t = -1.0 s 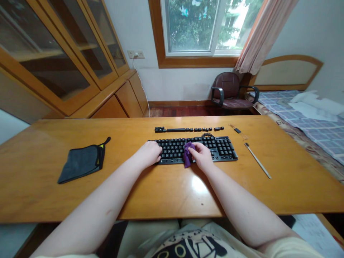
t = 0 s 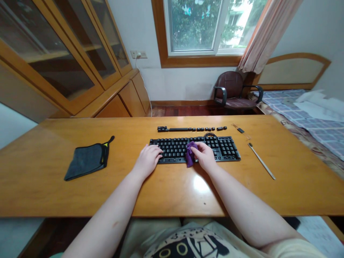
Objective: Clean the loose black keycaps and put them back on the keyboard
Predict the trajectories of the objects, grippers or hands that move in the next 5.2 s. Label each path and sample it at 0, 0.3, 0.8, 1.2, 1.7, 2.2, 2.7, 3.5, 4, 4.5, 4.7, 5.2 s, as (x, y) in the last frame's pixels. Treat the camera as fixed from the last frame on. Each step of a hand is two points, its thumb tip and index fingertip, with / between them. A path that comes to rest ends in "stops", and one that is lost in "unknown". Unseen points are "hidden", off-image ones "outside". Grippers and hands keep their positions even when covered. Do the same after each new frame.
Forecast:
purple cleaning cloth: (190, 153) (190, 153) (190, 153) (190, 153) (190, 153) (189, 154) (188, 155) (187, 153) (184, 157) (185, 159) (185, 160) (185, 156)
black keycap: (162, 130) (162, 130) (162, 130) (162, 130) (162, 130) (162, 130) (169, 137) (184, 151) stops
left hand: (161, 155)/(163, 153) (159, 154)/(160, 154) (159, 154)/(160, 154) (161, 156)/(163, 155) (161, 165)/(163, 156) (159, 141)/(159, 138) (166, 127)/(165, 128) (184, 153)/(185, 149) (183, 153)/(184, 150) (184, 153)/(186, 150) (185, 154)/(187, 151) (185, 153)/(184, 148)
right hand: (191, 148)/(190, 146) (191, 148)/(190, 147) (191, 148)/(190, 147) (191, 148)/(190, 146) (191, 148)/(190, 147) (191, 150)/(188, 148) (190, 150)/(187, 148) (191, 148)/(188, 144) (186, 155)/(184, 148) (187, 153)/(185, 151) (186, 154)/(185, 154) (187, 152)/(187, 149)

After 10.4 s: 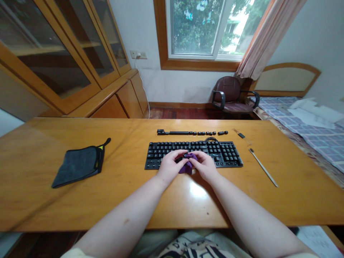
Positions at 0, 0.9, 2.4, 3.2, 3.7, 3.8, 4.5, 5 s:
black keyboard: (193, 155) (193, 155) (193, 155) (195, 155) (202, 156) stops
black keycap: (187, 156) (150, 156) hidden hidden hidden hidden hidden hidden
left hand: (187, 159)/(187, 152) (152, 160)/(153, 153) (158, 162)/(159, 162) (151, 157)/(149, 145) (155, 154)/(154, 147) (150, 144)/(150, 142) (160, 129)/(161, 129) (160, 128)/(159, 129)
right hand: (190, 160)/(188, 156) (195, 153)/(194, 151) stops

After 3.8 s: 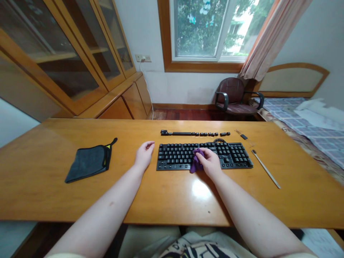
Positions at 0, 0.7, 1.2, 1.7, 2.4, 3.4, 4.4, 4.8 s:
long black keycap: (164, 131) (164, 131) (164, 130) (165, 131) (173, 132) (193, 151) (194, 154) (195, 155)
left hand: (154, 144)/(154, 142) (164, 129)/(164, 130) (164, 129)/(163, 130) (164, 130)/(163, 131) (169, 133)/(168, 131) (192, 155)/(190, 151) (193, 157)/(193, 153) (194, 156)/(194, 153)

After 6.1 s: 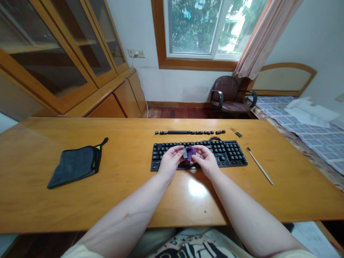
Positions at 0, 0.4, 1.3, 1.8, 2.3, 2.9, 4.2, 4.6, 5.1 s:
purple cleaning cloth: (190, 155) (191, 155) (192, 160) (193, 160) (194, 159) (191, 159) (196, 161) (197, 160) (198, 159)
long black keycap: (185, 153) (187, 155) (190, 157) (189, 157) (190, 154) (187, 159) (186, 159) (165, 155) (156, 159)
left hand: (184, 150)/(182, 148) (187, 152)/(185, 150) (189, 156)/(188, 152) (189, 157)/(188, 152) (190, 157)/(190, 149) (188, 161)/(186, 157) (190, 161)/(189, 157) (164, 161)/(167, 154) (153, 163)/(156, 158)
right hand: (192, 157)/(193, 149) (190, 157)/(193, 148) (190, 160)/(190, 151) (191, 158)/(191, 151) (197, 150)/(193, 147) (190, 159)/(187, 151) (194, 152)/(193, 150) (195, 150)/(195, 148) (197, 148)/(197, 147)

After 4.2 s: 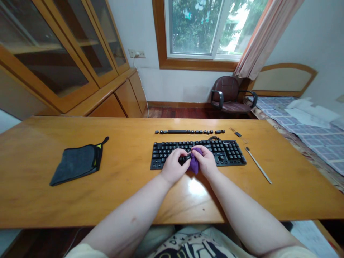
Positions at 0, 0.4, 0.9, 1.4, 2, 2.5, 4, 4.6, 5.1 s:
purple cleaning cloth: (196, 160) (196, 159) (197, 157) (196, 158) (196, 157) (196, 157) (196, 159) (189, 160) (188, 160)
long black keycap: (186, 158) (165, 154) (156, 158) (157, 159) (157, 158) (157, 159) (157, 160) hidden hidden
small black keycap: (156, 133) (156, 133) (156, 133) (156, 133) (156, 133) (156, 133) (155, 133) (183, 151) (182, 154)
left hand: (189, 159)/(188, 156) (164, 159)/(167, 152) (153, 162)/(156, 157) (155, 162)/(158, 158) (155, 162)/(157, 158) (154, 163)/(157, 161) (155, 133)/(155, 132) (180, 155)/(182, 149) (182, 157)/(182, 154)
right hand: (193, 151)/(192, 149) (195, 149)/(195, 147) (197, 147)/(196, 146) (196, 147)/(196, 146) (195, 148)/(195, 147) (195, 148)/(195, 146) (195, 149)/(195, 148) (191, 152)/(191, 146) (188, 157)/(185, 147)

